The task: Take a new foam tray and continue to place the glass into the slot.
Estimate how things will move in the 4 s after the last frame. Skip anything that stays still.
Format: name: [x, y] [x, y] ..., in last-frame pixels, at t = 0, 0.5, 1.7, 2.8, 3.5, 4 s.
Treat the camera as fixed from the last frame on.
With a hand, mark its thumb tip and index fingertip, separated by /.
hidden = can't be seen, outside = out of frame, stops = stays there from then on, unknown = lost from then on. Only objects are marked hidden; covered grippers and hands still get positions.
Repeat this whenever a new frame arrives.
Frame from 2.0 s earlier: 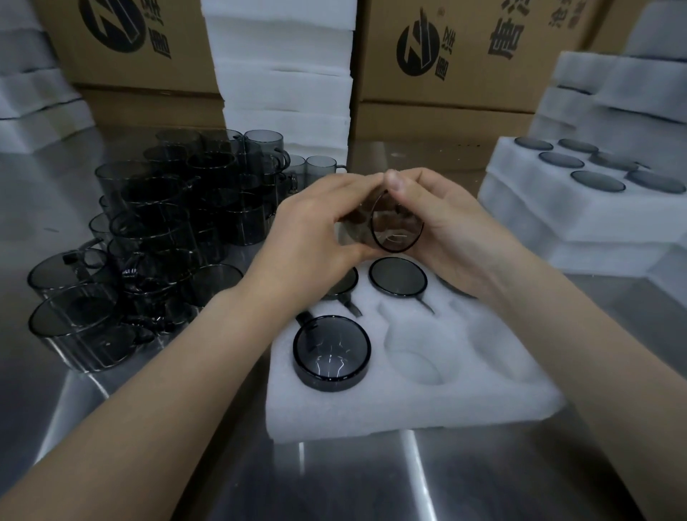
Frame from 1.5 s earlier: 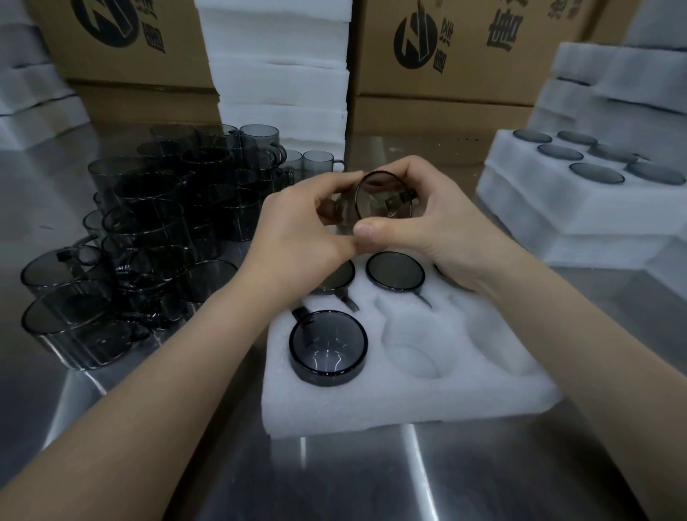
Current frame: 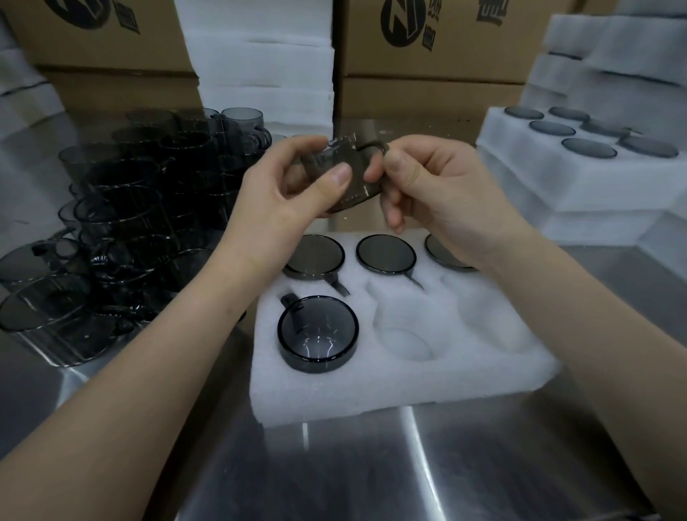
smoky glass mug: [346, 172] [353, 182] [382, 186] [393, 175] [378, 193] [359, 185]
left hand: [346, 172]/[331, 145] [371, 215]/[351, 131] [387, 223]/[381, 126] [404, 228]/[400, 127] [408, 233]/[396, 150] [402, 223]/[364, 154]
right hand: [381, 156]/[369, 177] [399, 127]/[386, 155] [385, 133]/[344, 152] [391, 128]/[328, 158] [391, 140]/[367, 138] [362, 167]/[370, 163]

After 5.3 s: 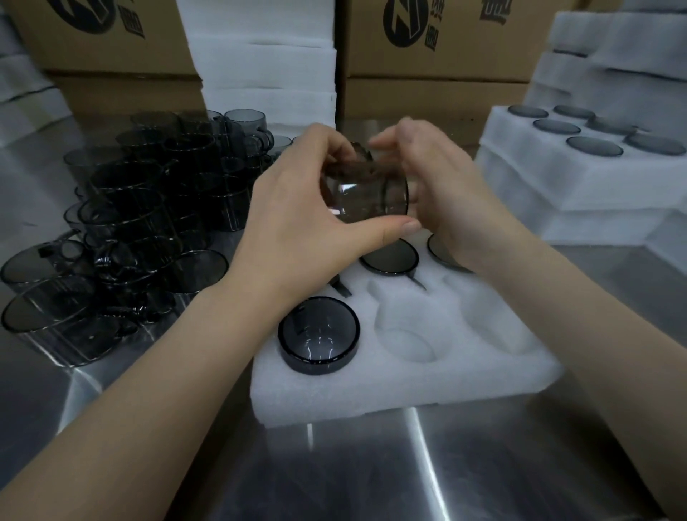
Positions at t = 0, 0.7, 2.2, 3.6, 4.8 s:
smoky glass mug: [367, 190] [441, 271] [427, 318] [413, 326] [413, 326]
smoky glass mug: [246, 128] [246, 128] [246, 128] hidden [385, 155]
left hand: [421, 217]/[354, 165] [491, 331]/[459, 226] [454, 308]/[454, 241] [258, 130]/[271, 127] [365, 197]/[378, 112]
right hand: [389, 126]/[373, 155] [434, 111]/[398, 153] [397, 153]/[380, 161] [408, 154]/[394, 158] [411, 132]/[383, 137]

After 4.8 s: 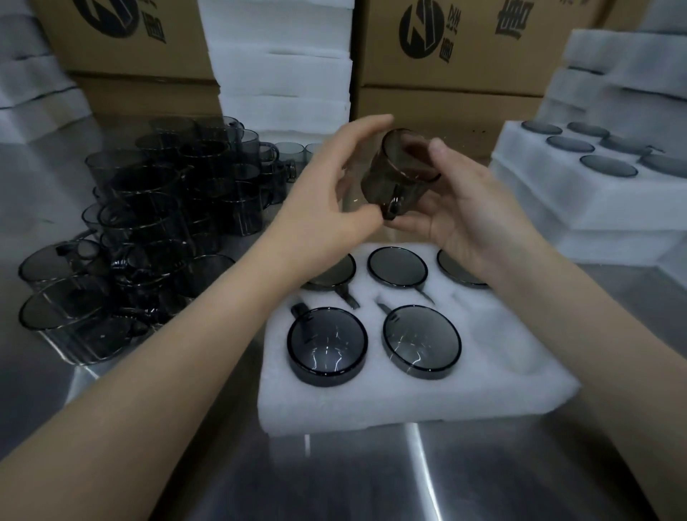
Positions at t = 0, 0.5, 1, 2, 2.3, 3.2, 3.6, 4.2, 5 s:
smoky glass mug: [400, 172] [415, 185] [407, 181] [410, 199] [377, 162] [401, 184] [387, 182] [371, 163] [354, 164]
left hand: [378, 210]/[394, 127] [390, 231]/[398, 140] [410, 212]/[408, 144] [414, 236]/[409, 157] [405, 192]/[363, 139] [409, 220]/[399, 150] [406, 217]/[390, 158] [393, 200]/[360, 142] [373, 157]/[350, 140]
right hand: [425, 147]/[397, 151] [430, 135]/[422, 160] [389, 192]/[405, 159] [386, 184]/[413, 171] [431, 140]/[391, 135] [427, 146]/[398, 149] [410, 169]/[393, 149] [407, 153]/[393, 186] [404, 167]/[385, 180]

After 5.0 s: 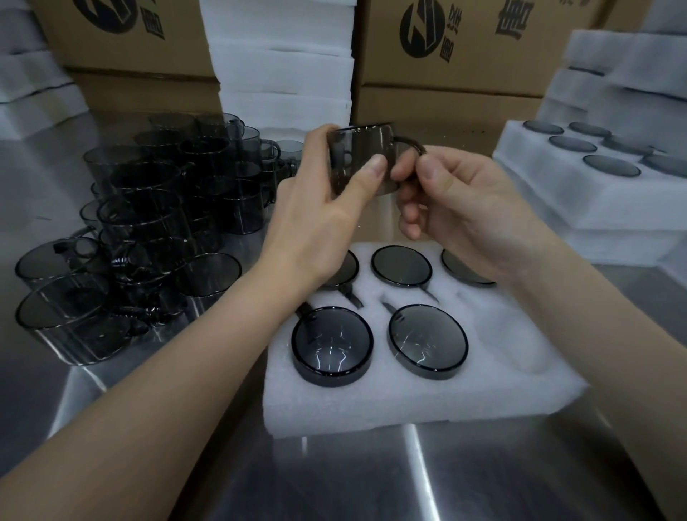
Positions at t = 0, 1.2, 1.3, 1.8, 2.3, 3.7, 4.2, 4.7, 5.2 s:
smoky glass mug: [363, 160] [371, 195] [375, 199] [379, 182] [373, 190] [403, 171] [399, 182] [418, 196] [421, 207]
left hand: [380, 154]/[355, 137] [359, 119]/[343, 208] [373, 125]/[330, 214] [419, 186]/[385, 174] [406, 165]/[370, 187] [425, 207]/[385, 134] [407, 226]/[377, 112] [406, 224]/[431, 125] [416, 234]/[432, 157]
right hand: [411, 164]/[392, 178] [398, 175]/[402, 155] [414, 169]/[407, 160] [429, 178]/[395, 143] [425, 191]/[381, 159] [435, 132]/[392, 131] [425, 139]/[362, 161] [416, 147]/[381, 167] [415, 148]/[378, 167]

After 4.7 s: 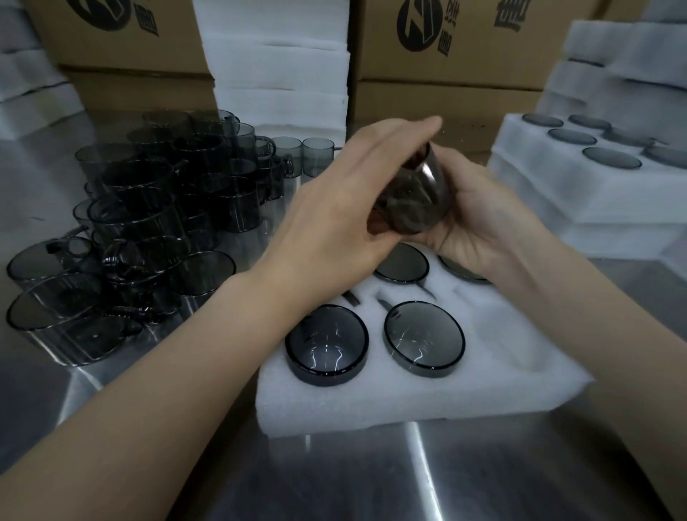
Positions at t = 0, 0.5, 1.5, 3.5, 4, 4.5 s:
smoky glass mug: [413, 191] [416, 202] [377, 163] hidden hidden [525, 334]
left hand: [401, 220]/[425, 118] [412, 229]/[426, 151] [421, 202]/[358, 119] unknown
right hand: [411, 141]/[375, 161] [410, 141]/[373, 162] [431, 129]/[390, 155] [459, 142]/[440, 150] [459, 145]/[442, 152] [442, 160]/[422, 176]

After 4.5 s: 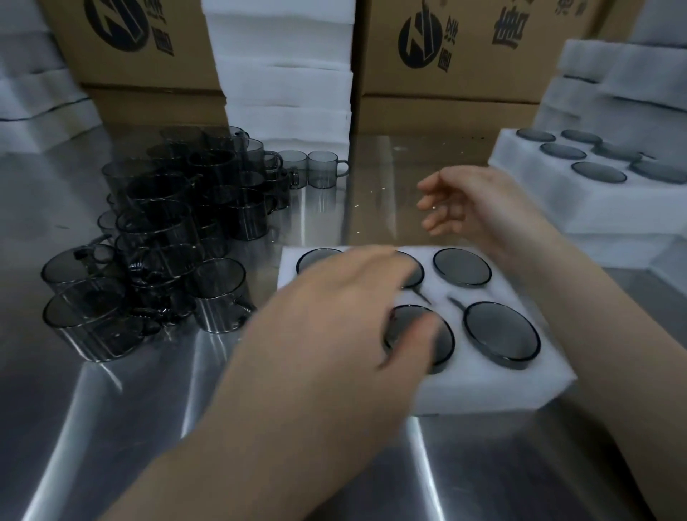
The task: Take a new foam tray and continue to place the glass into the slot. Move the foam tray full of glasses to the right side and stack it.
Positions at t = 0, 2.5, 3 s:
smoky glass mug: [421, 337] [581, 100] [585, 95]
smoky glass mug: [501, 333] [622, 117] [627, 109]
white foam tray with glasses: [421, 331] [595, 131] [595, 129]
left hand: [445, 317]/[427, 269] [398, 315]/[415, 317] [397, 318]/[415, 318]
right hand: [438, 175]/[419, 190] [632, 95]/[667, 72] [580, 150]/[602, 109]

